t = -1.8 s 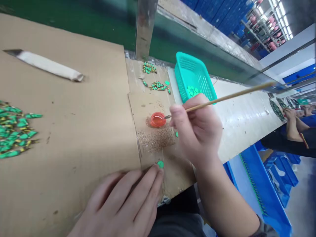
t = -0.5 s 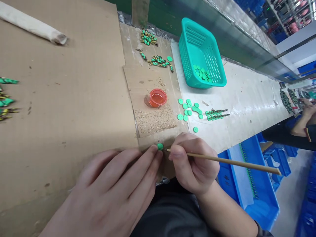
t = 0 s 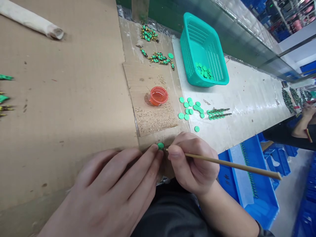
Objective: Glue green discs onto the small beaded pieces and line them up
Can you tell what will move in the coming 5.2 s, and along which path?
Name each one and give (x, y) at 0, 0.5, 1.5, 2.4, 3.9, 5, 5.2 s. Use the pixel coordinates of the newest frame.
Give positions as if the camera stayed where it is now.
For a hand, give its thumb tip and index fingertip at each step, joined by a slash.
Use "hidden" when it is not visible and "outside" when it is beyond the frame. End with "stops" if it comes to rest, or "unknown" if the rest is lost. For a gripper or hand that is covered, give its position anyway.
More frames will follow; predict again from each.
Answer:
thin wooden glue brush: (223, 163) (233, 147) (190, 188) outside (208, 140) (220, 151) (225, 146)
small green disc: (161, 145) (161, 145) (159, 169) hidden (167, 152) (170, 154) (175, 160)
green and gold beaded piece: hidden hidden hidden hidden (166, 149) (170, 154) (170, 155)
left hand: (143, 186)/(161, 165) (150, 181)/(161, 159) (106, 198)/(118, 178) unknown
right hand: (172, 150)/(175, 168) (194, 142)/(190, 155) (165, 167)/(161, 173) (186, 208)/(173, 228) (197, 154)/(196, 159) (197, 161)/(197, 167) (189, 159)/(189, 166)

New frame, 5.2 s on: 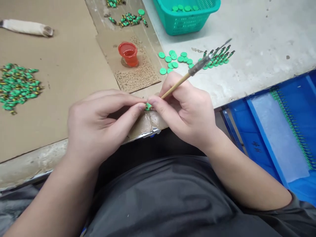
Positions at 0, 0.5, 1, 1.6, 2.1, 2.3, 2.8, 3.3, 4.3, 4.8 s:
thin wooden glue brush: (190, 73) (185, 76) (170, 87) (181, 62) (167, 65) (163, 65) (195, 65) (198, 83) (198, 84) (193, 79)
small green disc: (148, 107) (147, 108) (147, 107) (148, 106) (148, 107) (148, 108) (148, 106) (147, 113) (153, 104) (155, 106)
left hand: (143, 104)/(146, 106) (143, 104)/(147, 106) (140, 104)/(147, 108) (139, 106)/(143, 103) (144, 107)/(145, 109) (143, 106)/(143, 109) (142, 107)/(145, 107) (136, 98)/(139, 105) (144, 105)/(151, 103) (149, 107)/(153, 108)
right hand: (150, 96)/(157, 106) (144, 100)/(148, 106) (142, 101)/(139, 105) (152, 84)/(160, 98) (137, 91)/(145, 101) (136, 93)/(143, 101) (160, 77)/(164, 94) (171, 87)/(174, 103) (168, 90)/(174, 106) (153, 95)/(163, 109)

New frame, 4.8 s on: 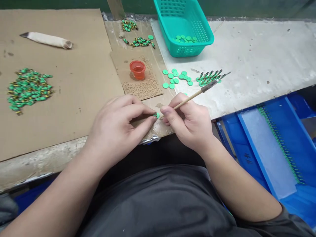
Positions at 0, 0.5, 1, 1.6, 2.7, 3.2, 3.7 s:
thin wooden glue brush: (193, 97) (191, 96) (187, 93) (249, 103) (261, 122) (263, 110) (250, 147)
small green disc: (157, 115) (156, 117) (156, 116) (156, 114) hidden (220, 85) (220, 85)
green and gold beaded piece: (155, 115) hidden hidden (154, 113) (218, 74) (224, 82) (224, 82)
left hand: (153, 116)/(155, 117) (152, 115)/(153, 118) (151, 114)/(150, 123) (148, 116)/(153, 115) (224, 75)/(220, 79) (184, 91)/(181, 94) (148, 109)/(148, 113)
right hand: (159, 107)/(166, 119) (153, 110)/(163, 121) (151, 107)/(157, 117) (207, 104)/(206, 120) (250, 116)/(239, 129) (266, 113)/(243, 125) (241, 150)/(225, 130)

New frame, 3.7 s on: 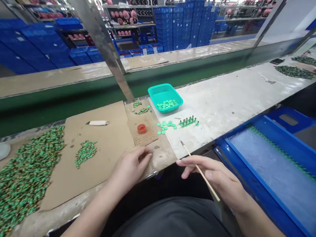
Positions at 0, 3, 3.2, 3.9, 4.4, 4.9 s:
thin wooden glue brush: (199, 170) (157, 146) (157, 146) (156, 144) (145, 110) (142, 112)
right hand: (198, 173)/(183, 162) (143, 151)/(150, 157) (143, 151)/(150, 157) (143, 149)/(148, 155) (134, 120)/(141, 127) (131, 121)/(140, 126)

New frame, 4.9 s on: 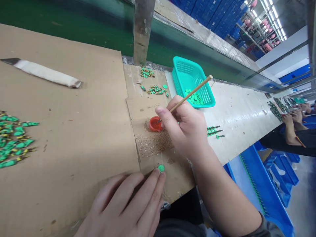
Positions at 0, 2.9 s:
thin wooden glue brush: (185, 99) (230, 133)
left hand: (160, 200)/(164, 180) (159, 206)/(166, 182)
right hand: (155, 107)/(167, 123) (182, 132)/(180, 141)

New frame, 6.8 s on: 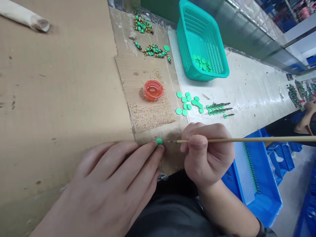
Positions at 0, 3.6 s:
thin wooden glue brush: (242, 140) (245, 234)
right hand: (187, 140)/(186, 146) outside/(194, 213)

